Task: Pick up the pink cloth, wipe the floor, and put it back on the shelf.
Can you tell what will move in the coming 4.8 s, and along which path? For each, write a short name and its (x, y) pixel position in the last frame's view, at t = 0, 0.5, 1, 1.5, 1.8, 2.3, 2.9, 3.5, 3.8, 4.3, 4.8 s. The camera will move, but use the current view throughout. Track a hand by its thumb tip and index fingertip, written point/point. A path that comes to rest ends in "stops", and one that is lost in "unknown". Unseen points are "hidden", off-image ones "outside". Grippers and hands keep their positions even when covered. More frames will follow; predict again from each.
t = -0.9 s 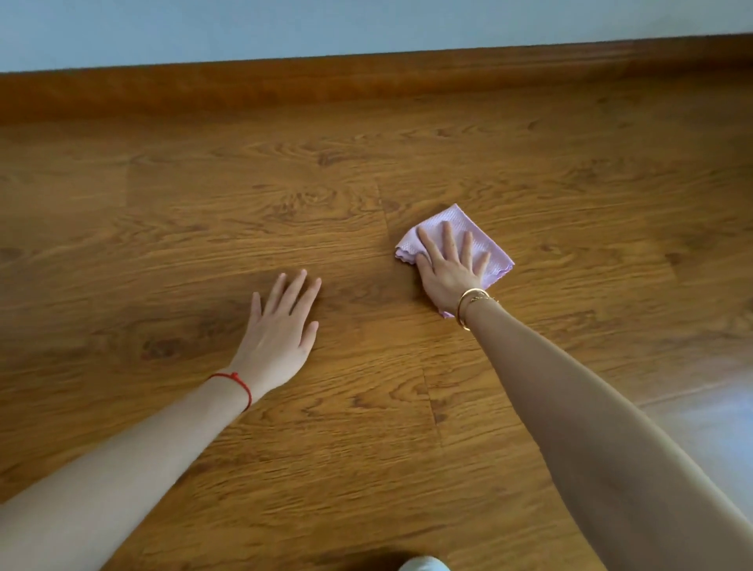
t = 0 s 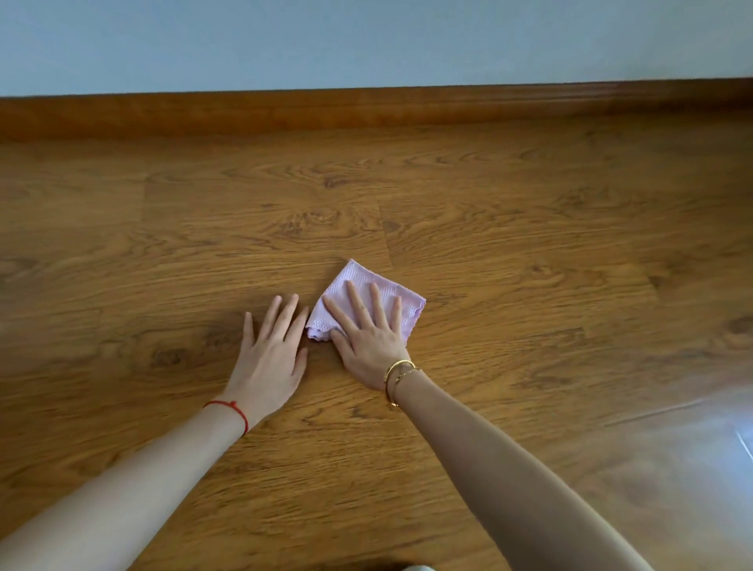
folded pink cloth: (365, 313) (427, 344) (495, 315) (482, 266) (419, 251) (266, 287) (239, 404) (428, 377) (521, 358) (530, 290) (416, 277)
left hand: (303, 349)/(302, 311) (348, 350)/(352, 306) (370, 349)/(374, 309) (352, 350)/(358, 313) (308, 346)/(310, 307) (202, 372)/(194, 331) (184, 394)/(184, 344) (328, 357)/(327, 312) (383, 349)/(384, 308) (380, 331)/(382, 298) (338, 316)/(346, 294)
right hand: (334, 328)/(329, 295) (397, 359)/(393, 323) (464, 315)/(465, 289) (452, 261)/(457, 238) (387, 250)/(389, 228) (231, 307)/(223, 279) (204, 444)/(189, 405) (394, 390)/(392, 351) (489, 350)/(495, 320) (499, 279)/(507, 258) (389, 274)/(376, 265)

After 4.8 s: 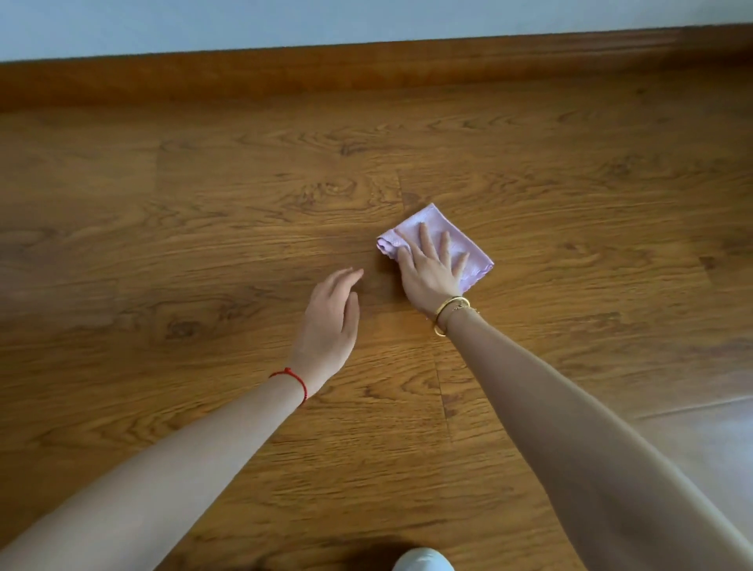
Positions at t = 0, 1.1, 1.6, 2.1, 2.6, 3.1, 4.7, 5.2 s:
folded pink cloth: (435, 253) (318, 256) (329, 130) hidden hidden hidden hidden hidden
left hand: (350, 292)/(359, 270) (290, 262)/(306, 250) (272, 153)/(280, 115) unknown
right hand: (405, 249)/(393, 240) (350, 234)/(356, 250) (392, 97)/(397, 146) unknown

